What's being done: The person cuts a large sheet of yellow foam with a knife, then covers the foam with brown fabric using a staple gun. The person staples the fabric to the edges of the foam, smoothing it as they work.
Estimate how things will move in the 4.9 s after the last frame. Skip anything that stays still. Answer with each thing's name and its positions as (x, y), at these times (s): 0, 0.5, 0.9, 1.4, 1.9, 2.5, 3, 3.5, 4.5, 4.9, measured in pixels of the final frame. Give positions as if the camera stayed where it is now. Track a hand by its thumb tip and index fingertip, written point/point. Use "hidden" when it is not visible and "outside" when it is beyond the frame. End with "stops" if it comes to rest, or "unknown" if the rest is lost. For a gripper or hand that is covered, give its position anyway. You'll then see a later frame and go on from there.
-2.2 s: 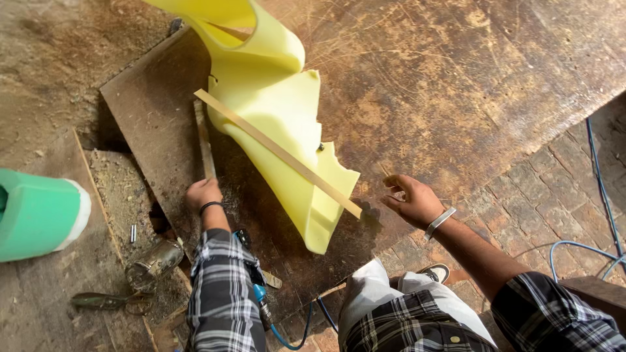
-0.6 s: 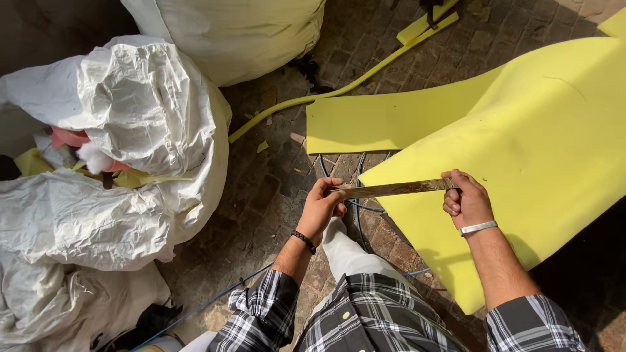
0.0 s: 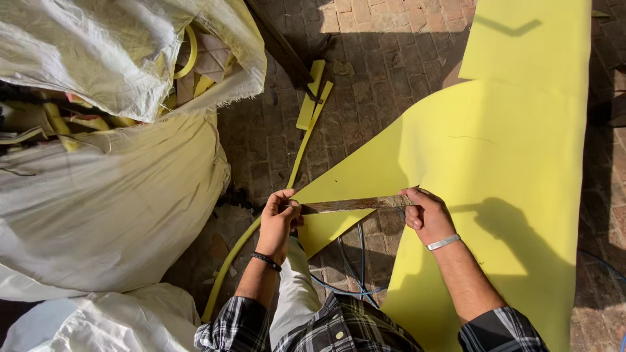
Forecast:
long flat metal blade: (354, 204) (356, 93) (398, 5) outside outside outside outside outside outside outside
left hand: (296, 204)/(292, 192) (313, 69)/(317, 61) outside outside outside outside outside outside outside outside
right hand: (410, 190)/(400, 194) (403, 109)/(392, 106) (438, 14)/(427, 16) outside outside outside outside outside outside outside

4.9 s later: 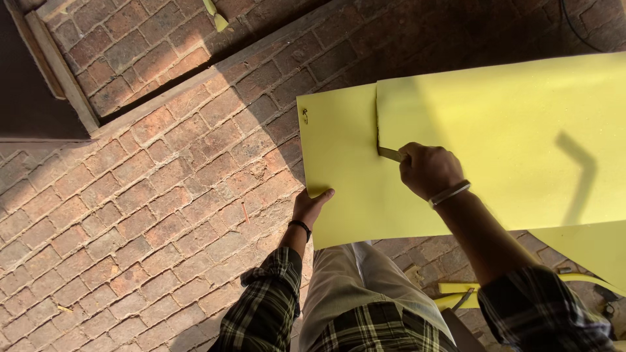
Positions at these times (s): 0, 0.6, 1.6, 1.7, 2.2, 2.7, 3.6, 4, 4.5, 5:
long flat metal blade: (390, 154) (396, 198) (396, 232) (393, 238) (418, 238) (436, 238) (401, 200) (411, 210) (396, 208) (414, 199)
rectangular yellow foam piece with black mark: (342, 166) (344, 192) (333, 217) (330, 223) (337, 254) (327, 325) (259, 266) stops
left hand: (332, 193)/(327, 189) (328, 221)/(320, 223) (320, 236)/(314, 241) (323, 241)/(318, 246) (334, 269)/(335, 272) (373, 296)/(360, 309) (388, 210)/(386, 209) (387, 212)/(389, 211) (388, 213)/(387, 212) (392, 214)/(390, 214)
right hand: (406, 158)/(405, 159) (414, 202)/(408, 204) (420, 238)/(418, 238) (418, 241)/(416, 238) (457, 252)/(448, 230) (479, 243)/(465, 228) (463, 189)/(460, 190) (457, 207)/(442, 202) (438, 202)/(424, 197) (452, 198)/(432, 191)

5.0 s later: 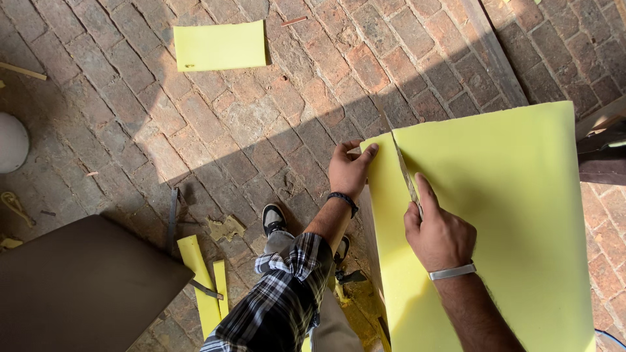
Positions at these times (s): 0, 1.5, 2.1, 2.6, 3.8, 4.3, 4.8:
long flat metal blade: (404, 168) (426, 324) outside outside outside outside outside
narrow yellow foam strip: (386, 205) (387, 253) (393, 310) (389, 315) outside (376, 345) (299, 317)
left hand: (372, 149)/(364, 152) (379, 260)/(374, 265) (404, 337)/(394, 337) (397, 337)/(390, 335) outside outside outside
right hand: (413, 212)/(421, 186) outside outside outside outside outside outside

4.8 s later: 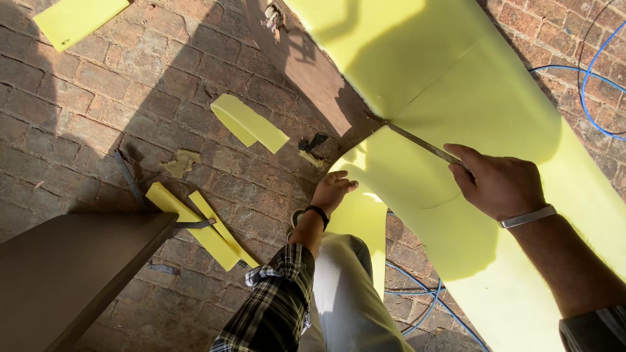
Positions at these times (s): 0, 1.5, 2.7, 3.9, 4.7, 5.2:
long flat metal blade: (424, 144) (465, 184) (540, 284) outside outside outside
long wide yellow foam piece: (377, 176) (377, 176) (455, 265) (508, 339) (513, 340) (520, 348)
left hand: (357, 183)/(347, 172) (416, 240)/(419, 248) (477, 317)/(473, 309) outside (497, 351)/(489, 346) outside/(491, 351)
right hand: (454, 168)/(452, 149) (503, 193)/(490, 182) (570, 291)/(557, 274) outside outside outside

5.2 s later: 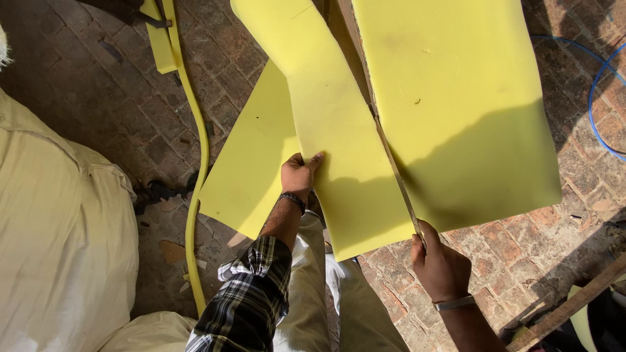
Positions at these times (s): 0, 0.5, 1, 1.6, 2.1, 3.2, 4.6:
long flat metal blade: (400, 181) (401, 201) (398, 215) (408, 261) (486, 192) (503, 187) (434, 209)
long wide yellow foam piece: (323, 98) (318, 100) (304, 114) (219, 160) (198, 195) (352, 209) (352, 209)
left hand: (318, 153)/(317, 157) (313, 158)/(311, 162) (303, 165)/(301, 171) (150, 250)/(147, 251) (227, 312)/(222, 304) (479, 192)/(472, 194) (454, 205)/(452, 200)
right hand: (411, 230)/(419, 205) (414, 253)/(420, 235) (412, 263)/(418, 244) (441, 318)/(443, 297) (518, 258)/(513, 255) (581, 189)/(568, 189) (509, 203)/(488, 195)

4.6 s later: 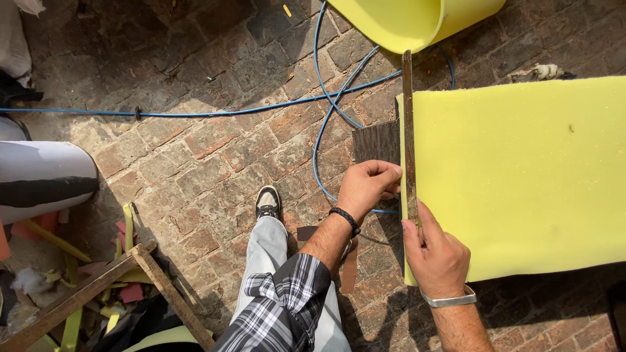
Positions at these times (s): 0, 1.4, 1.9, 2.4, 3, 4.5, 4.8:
long flat metal blade: (409, 137) (406, 212) (386, 295) (393, 298) (451, 317) (504, 297) (507, 317)
thin yellow foam sliver: (402, 181) (397, 206) (320, 186) (366, 121) stops
left hand: (398, 169)/(398, 172) (378, 166)/(382, 169) (313, 158)/(316, 162) (499, 247)/(521, 204) (465, 253)/(509, 239) (465, 222)/(530, 190) (458, 258)/(513, 236)
right hand: (405, 223)/(419, 200) (405, 289)/(419, 269) (391, 346)/(400, 323) (379, 342)/(384, 330) outside/(420, 343) (452, 328)/(448, 323) (451, 344)/(450, 337)

